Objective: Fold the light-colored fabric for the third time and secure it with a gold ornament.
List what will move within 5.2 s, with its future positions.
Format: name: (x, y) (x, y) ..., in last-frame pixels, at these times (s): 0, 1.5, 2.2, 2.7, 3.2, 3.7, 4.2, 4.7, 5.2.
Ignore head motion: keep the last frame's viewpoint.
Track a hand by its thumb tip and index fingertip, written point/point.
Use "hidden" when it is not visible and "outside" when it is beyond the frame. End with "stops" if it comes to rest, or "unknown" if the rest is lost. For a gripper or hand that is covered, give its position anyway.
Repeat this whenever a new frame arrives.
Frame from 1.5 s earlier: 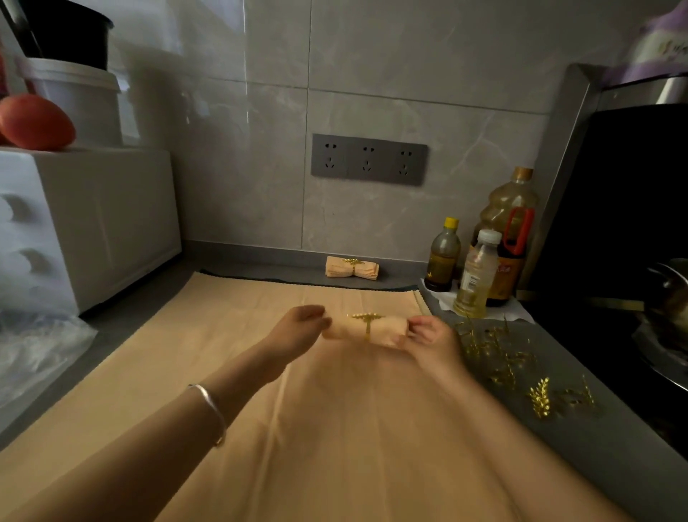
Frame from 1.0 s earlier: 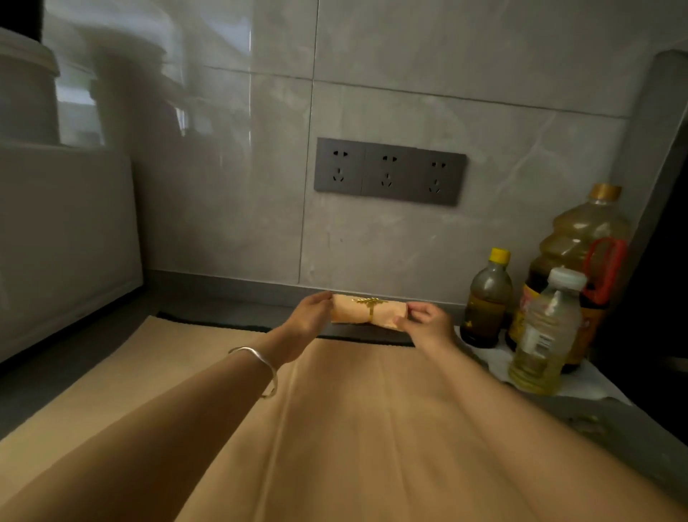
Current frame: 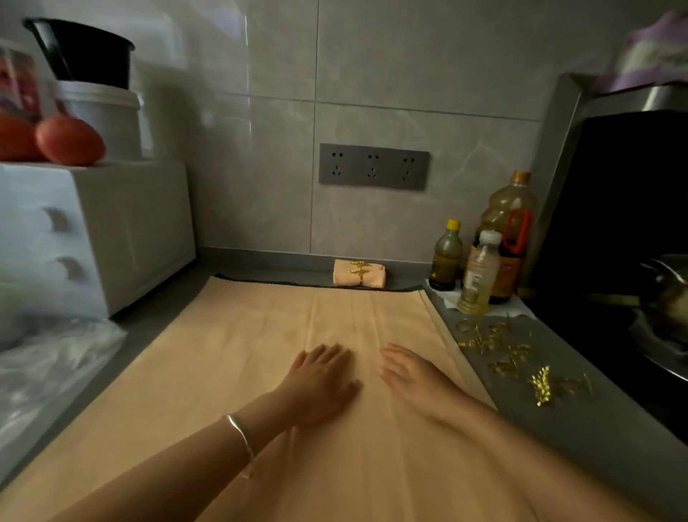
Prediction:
peach cloth napkin: (344, 382) (339, 354) (350, 389) (340, 376) (338, 381) (336, 369) (331, 359) (332, 354) (332, 349)
left hand: (360, 379)/(351, 344) (254, 449)/(265, 434) (279, 387)/(274, 375) (270, 324)/(267, 315) (277, 314)/(272, 306) (308, 356)/(309, 346) (313, 374)/(310, 345) (244, 373)/(240, 345) (236, 375)/(222, 344)
right hand: (374, 369)/(377, 347) (436, 472)/(435, 505) (450, 394)/(462, 409) (397, 323)/(401, 329) (394, 321)/(395, 320) (357, 330)/(348, 315) (326, 369)/(320, 346) (411, 372)/(406, 348) (418, 373)/(418, 351)

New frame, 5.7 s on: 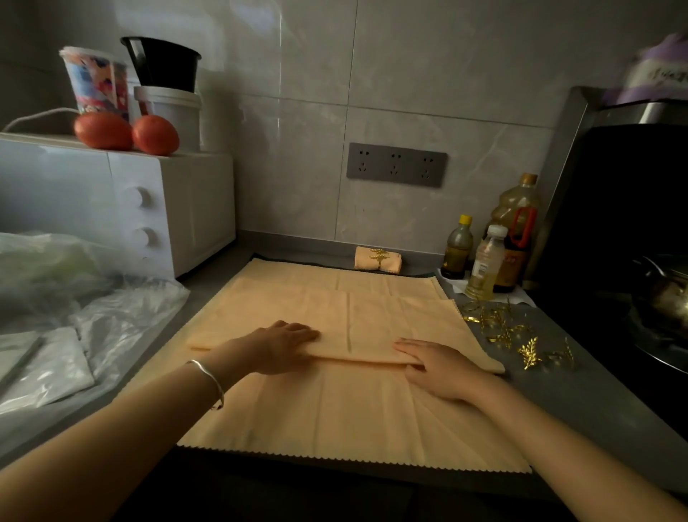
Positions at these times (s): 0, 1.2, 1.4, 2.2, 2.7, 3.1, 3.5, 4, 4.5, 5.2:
peach cloth napkin: (348, 328) (350, 346) (351, 345) (357, 345) (361, 349) (365, 349) (360, 348) (353, 348) (338, 347) (336, 343)
left hand: (311, 358)/(321, 330) (301, 321)/(302, 315) (304, 318)/(302, 312) (357, 337)/(354, 317) (355, 337)/(353, 317) (356, 337)/(353, 317) (356, 338)/(353, 317) (354, 336)/(352, 315) (279, 324)/(276, 305) (326, 322)/(319, 314)
right hand: (403, 365)/(389, 338) (408, 334)/(415, 343) (407, 334)/(414, 341) (371, 328)/(369, 315) (391, 340)/(397, 320) (441, 344)/(455, 327) (410, 334)/(416, 314) (359, 334)/(360, 317) (361, 335)/(361, 317) (336, 338)/(340, 321)

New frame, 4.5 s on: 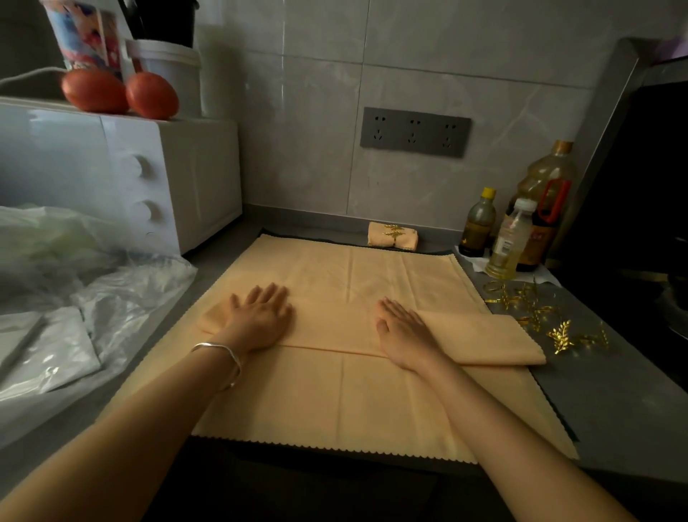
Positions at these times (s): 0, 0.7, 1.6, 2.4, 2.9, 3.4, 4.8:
peach cloth napkin: (355, 328) (353, 325) (391, 346) (391, 357) (398, 259) (395, 294) (413, 316)
left hand: (293, 304)/(288, 284) (342, 302)/(334, 294) (363, 338)/(359, 328) (420, 337)/(433, 326) (363, 264)/(367, 279) (368, 295)/(362, 302) (385, 331)/(369, 308)
right hand: (379, 316)/(378, 297) (355, 320)/(358, 301) (431, 336)/(417, 330) (427, 417)/(402, 392) (431, 241)/(422, 232) (420, 275)/(418, 276) (437, 332)/(452, 329)

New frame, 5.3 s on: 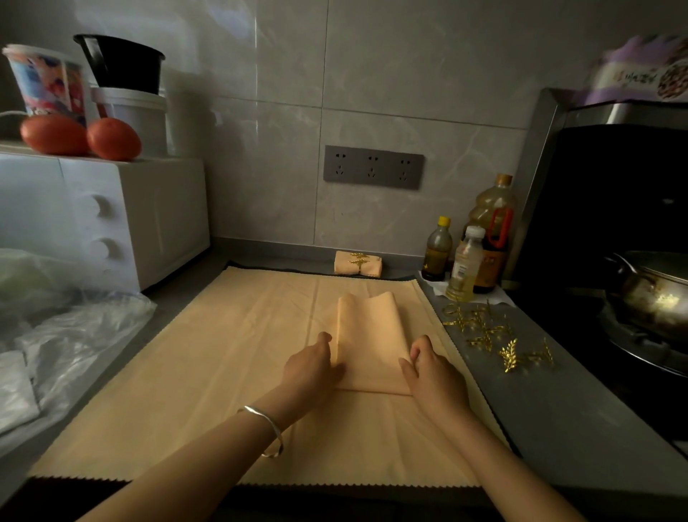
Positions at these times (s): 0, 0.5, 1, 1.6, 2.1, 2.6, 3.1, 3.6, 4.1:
peach cloth napkin: (371, 344) (370, 338) (376, 365) (381, 366) (376, 340) (375, 342) (385, 300) (372, 374) (375, 374)
left hand: (345, 358)/(333, 330) (366, 386)/(367, 347) (364, 398)/(384, 373) (342, 380)/(361, 362) (350, 348)/(340, 352) (348, 342)/(338, 344) (355, 258)/(349, 271) (339, 339)/(336, 349) (354, 346)/(344, 352)
right hand: (401, 352)/(414, 355) (382, 379)/(380, 347) (405, 396)/(384, 355) (416, 393)/(396, 370) (403, 353)/(409, 345) (401, 349)/(411, 349) (417, 269)/(425, 268) (395, 351)/(404, 363) (397, 356)/(410, 355)

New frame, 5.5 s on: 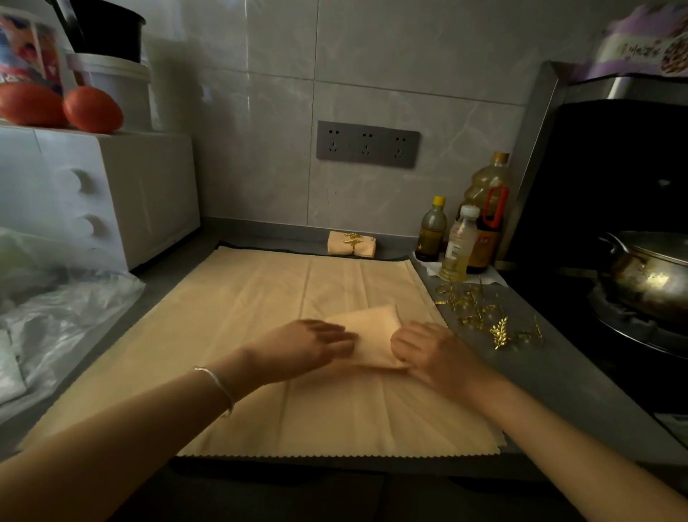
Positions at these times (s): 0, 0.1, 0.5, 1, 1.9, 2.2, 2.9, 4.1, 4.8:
peach cloth napkin: (368, 337) (365, 347) (371, 353) (376, 371) (376, 367) (375, 363) (368, 344) (374, 346) (372, 373)
left hand: (335, 357)/(362, 341) (341, 375)/(359, 350) (366, 344)/(358, 311) (361, 346)/(360, 329) (371, 399)/(363, 341) (362, 405)/(364, 350) (346, 337)/(328, 349) (357, 349)/(376, 329) (344, 386)/(355, 378)
right hand: (405, 366)/(394, 356) (399, 385)/(396, 376) (382, 321)/(383, 308) (380, 343)/(395, 335) (395, 402)/(384, 347) (408, 393)/(388, 355) (398, 350)/(409, 340) (385, 348)/(379, 321) (404, 397)/(393, 375)

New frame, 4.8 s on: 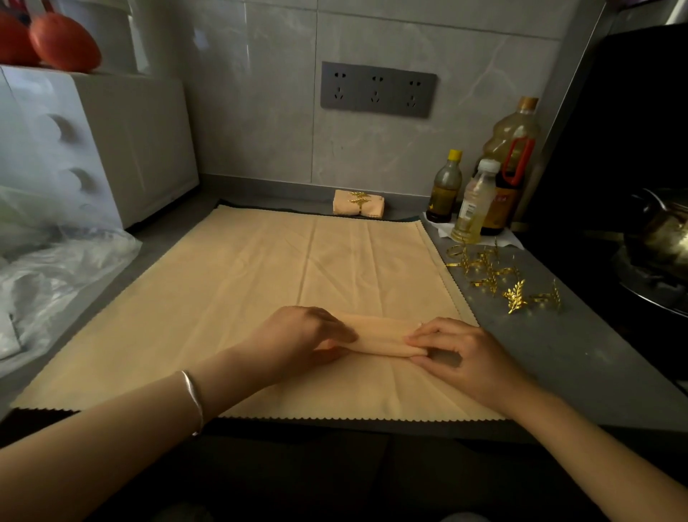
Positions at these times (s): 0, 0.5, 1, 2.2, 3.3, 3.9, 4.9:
peach cloth napkin: (378, 336) (377, 332) (378, 320) (417, 292) (363, 259) (366, 269) (370, 265)
gold leaf napkin ring: (515, 296) (515, 296) (515, 296) (520, 293) (384, 256) (378, 268) (369, 262)
left hand: (349, 348)/(360, 340) (346, 324)/(352, 319) (352, 308)/(384, 299) (435, 298)/(426, 280) (374, 266)/(372, 250) (380, 277)/(378, 264) (375, 276)/(372, 253)
right hand: (411, 360)/(401, 338) (414, 337)/(410, 328) (411, 315)/(410, 311) (507, 290)/(531, 284) (388, 252)/(399, 243) (380, 254)/(384, 255) (389, 274)/(389, 255)

